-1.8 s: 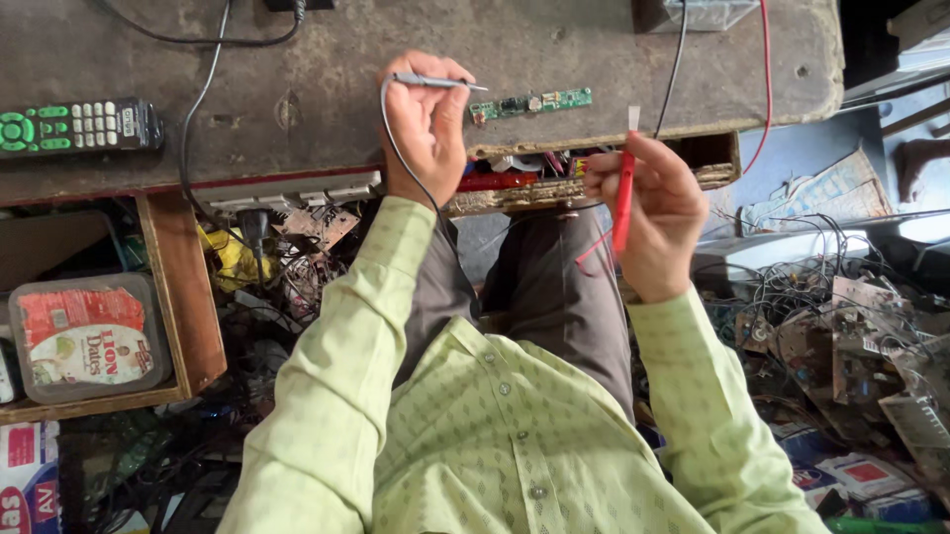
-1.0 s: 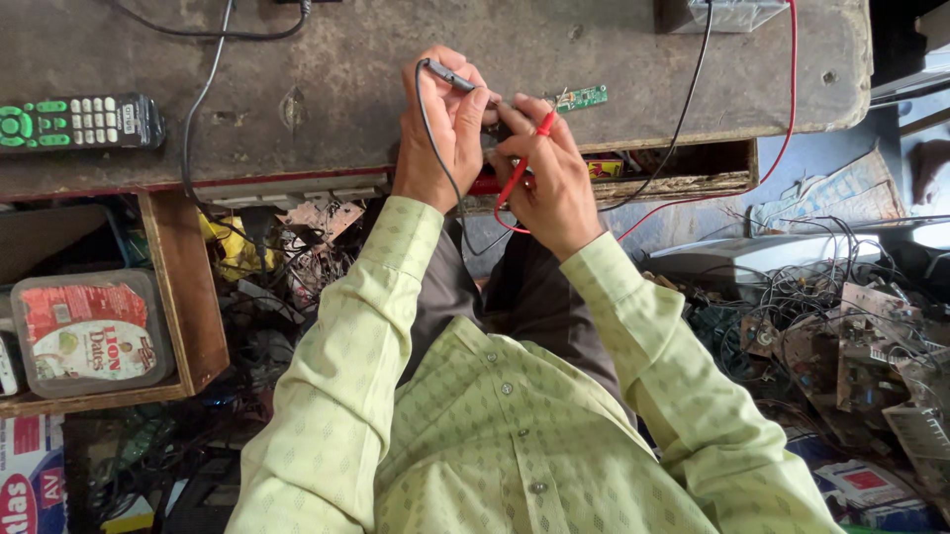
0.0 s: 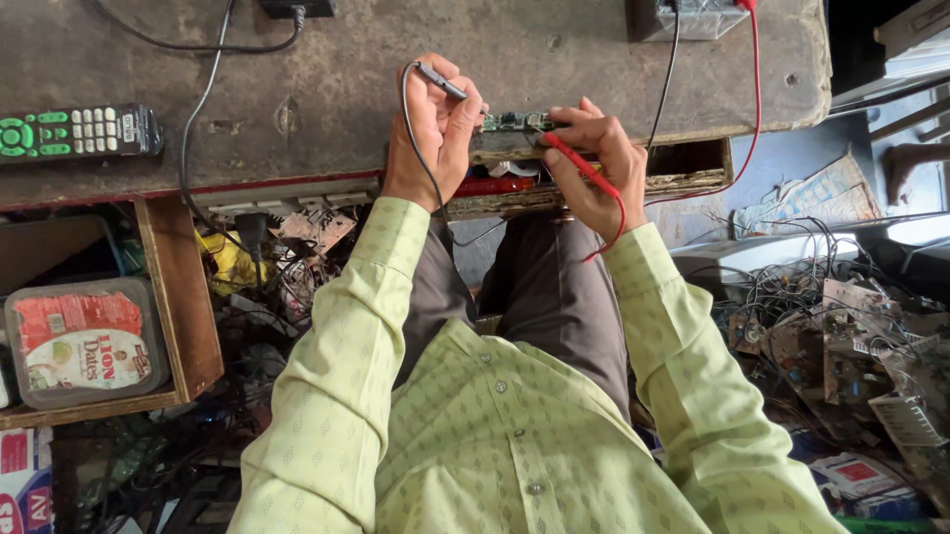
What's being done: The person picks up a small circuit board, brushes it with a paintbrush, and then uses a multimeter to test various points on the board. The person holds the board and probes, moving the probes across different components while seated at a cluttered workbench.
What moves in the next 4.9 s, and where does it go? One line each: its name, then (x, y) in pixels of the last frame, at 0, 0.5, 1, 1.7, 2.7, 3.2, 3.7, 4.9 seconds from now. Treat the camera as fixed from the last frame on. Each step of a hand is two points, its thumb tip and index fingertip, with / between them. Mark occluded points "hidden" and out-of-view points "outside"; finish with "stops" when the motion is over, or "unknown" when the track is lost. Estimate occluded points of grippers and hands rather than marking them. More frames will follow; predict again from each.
left hand: (477, 96)/(455, 72) (479, 102)/(454, 79) (479, 104)/(456, 84) (480, 105)/(456, 84) (477, 101)/(454, 83) (479, 103)/(456, 85) (479, 103)/(456, 84) (489, 111)/(459, 95)
right hand: (555, 146)/(566, 128) (548, 153)/(559, 135) (545, 152)/(546, 135) (542, 151)/(545, 133) (540, 152)/(542, 139) (545, 151)/(547, 140) (542, 151)/(546, 138) (539, 157)/(542, 148)

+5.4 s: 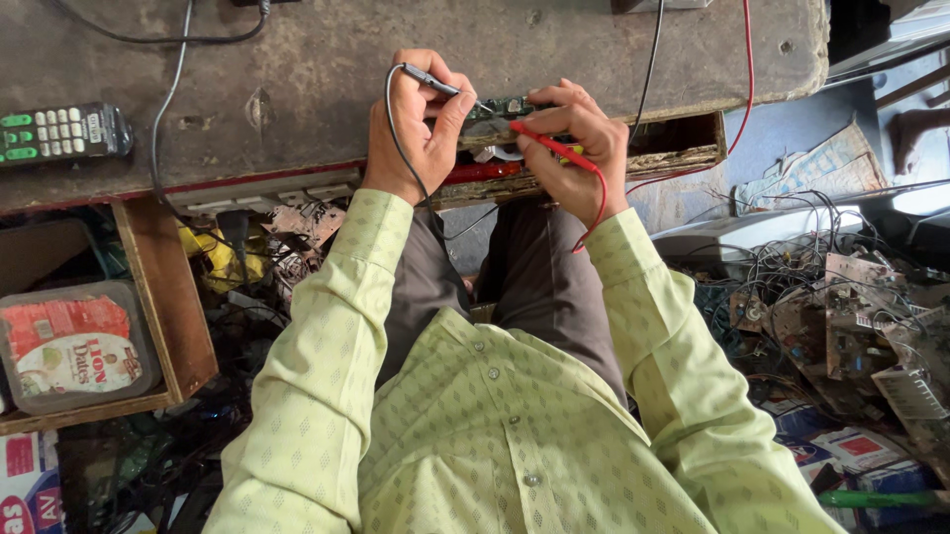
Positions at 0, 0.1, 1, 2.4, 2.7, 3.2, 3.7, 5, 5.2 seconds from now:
red multimeter probe: (552, 145) (555, 151) (520, 164) (509, 162) (510, 162) (523, 164) (554, 159) (542, 157) (541, 156)
left hand: (470, 91)/(440, 75) (470, 89)/(442, 73) (468, 87)/(438, 73) (464, 90)/(438, 78) (463, 96)/(438, 79) (464, 96)/(437, 77) (452, 98)/(427, 77) (454, 91)/(432, 76) (453, 90)/(431, 77)
right hand: (526, 138)/(531, 127) (527, 139)/(535, 126) (498, 144)/(509, 141) (494, 149)/(503, 141) (493, 145)/(500, 141) (505, 144)/(517, 138) (529, 147)/(539, 142) (521, 141)/(528, 135) (519, 142)/(528, 136)

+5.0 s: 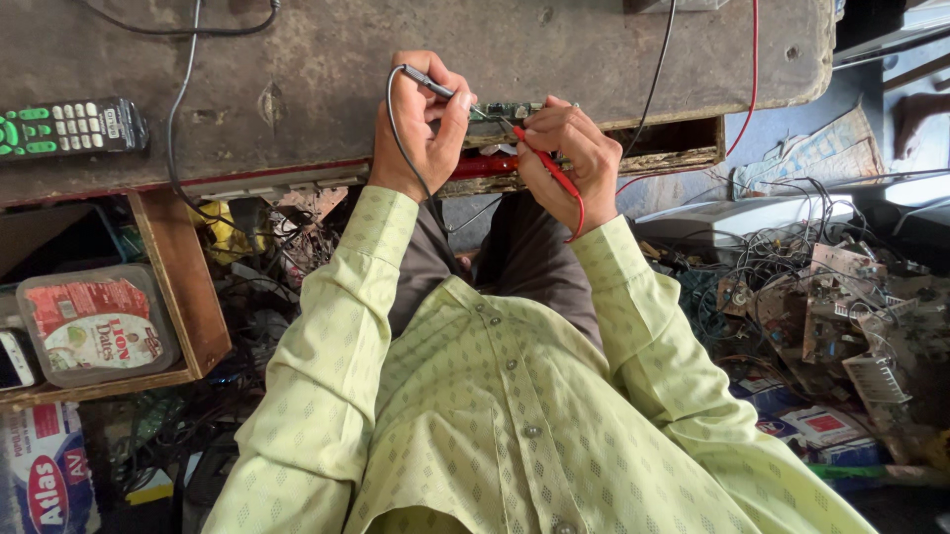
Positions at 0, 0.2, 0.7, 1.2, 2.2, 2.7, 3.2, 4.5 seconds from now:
small green circuit board: (517, 110) (519, 108) (512, 109) (509, 108) (520, 106) (517, 106) (519, 106) (513, 90)
black multimeter probe: (432, 85) (432, 82) (426, 78) (424, 78) (451, 82) (465, 70) (465, 98) (437, 50)
red multimeter probe: (545, 160) (544, 159) (557, 173) (552, 164) (545, 161) (546, 159) (575, 127) (557, 110)
left hand: (463, 91)/(442, 76) (461, 89)/(440, 76) (460, 86)/(437, 73) (460, 91)/(434, 77) (482, 84)/(458, 75) (492, 77)/(475, 66) (490, 102)/(472, 95) (467, 56)/(466, 44)
right hand: (526, 142)/(533, 139) (524, 143)/(533, 140) (538, 151)/(547, 150) (532, 144)/(541, 141) (525, 143)/(536, 138) (526, 143)/(536, 135) (548, 112)/(554, 94) (549, 106)/(537, 82)

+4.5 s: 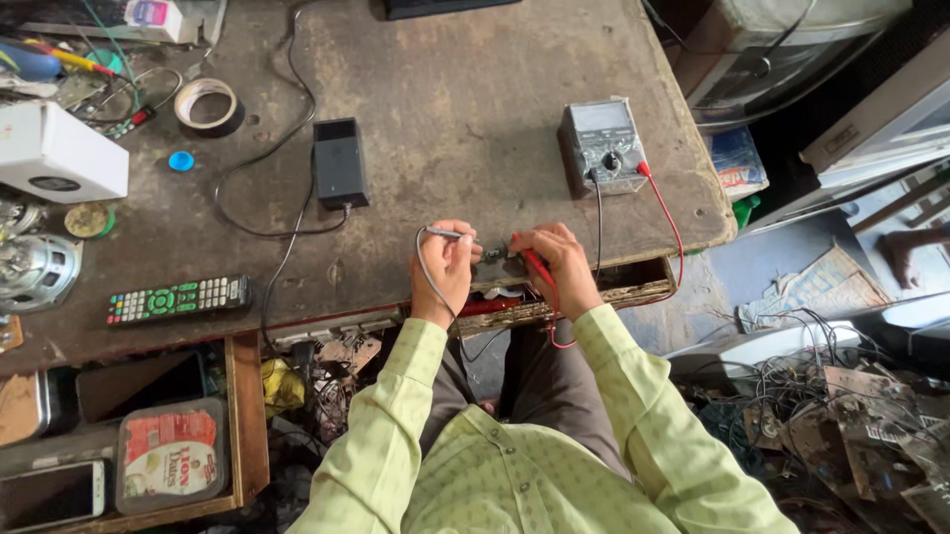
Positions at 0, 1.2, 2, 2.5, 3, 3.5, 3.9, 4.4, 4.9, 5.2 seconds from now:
black multimeter probe: (447, 233) (458, 227) (475, 226) (482, 234) (486, 238) (493, 248) (479, 244) stops
red multimeter probe: (534, 263) (537, 256) (535, 258) (536, 261) (539, 261) (539, 261) (540, 260) (539, 261) (563, 250) (550, 265)
left hand: (467, 234)/(466, 228) (484, 232)/(474, 230) (495, 232)/(485, 227) (500, 238)/(491, 233) (500, 240)/(493, 233) (500, 249)/(496, 240) (497, 243)/(490, 237) (495, 248)/(489, 241) stops
right hand: (529, 261)/(516, 246) (522, 247)/(517, 238) (525, 255)/(516, 242) (527, 256)/(515, 241) (526, 253)/(517, 237) (522, 251)/(517, 238) (521, 252)/(518, 240) (523, 256)/(520, 242) (537, 238)/(546, 230) (525, 257)/(529, 252)

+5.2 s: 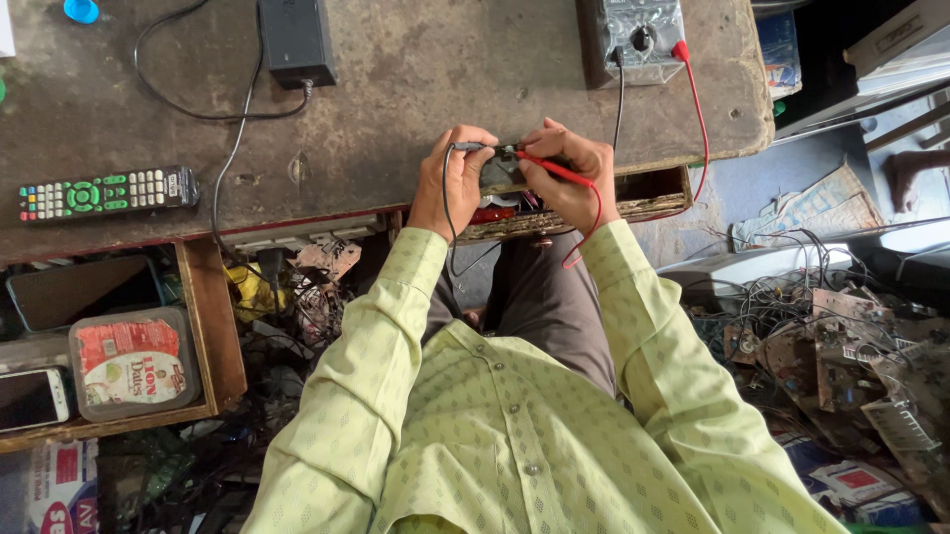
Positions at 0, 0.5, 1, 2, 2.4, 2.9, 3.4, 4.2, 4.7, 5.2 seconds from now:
black multimeter probe: (471, 145) (472, 146) (470, 147) (466, 147) (469, 151) (464, 138) (456, 123) (456, 127) stops
red multimeter probe: (554, 168) (553, 165) (552, 165) (550, 167) (551, 172) (547, 184) (540, 183) (538, 189) stops
right hand: (525, 156)/(530, 151) (525, 160)/(533, 152) (523, 161)/(529, 151) (523, 161)/(527, 151) (521, 167)/(529, 158) (520, 170)/(529, 167) (517, 170)/(526, 165) (515, 177)/(523, 171) (513, 178)/(523, 173) unknown

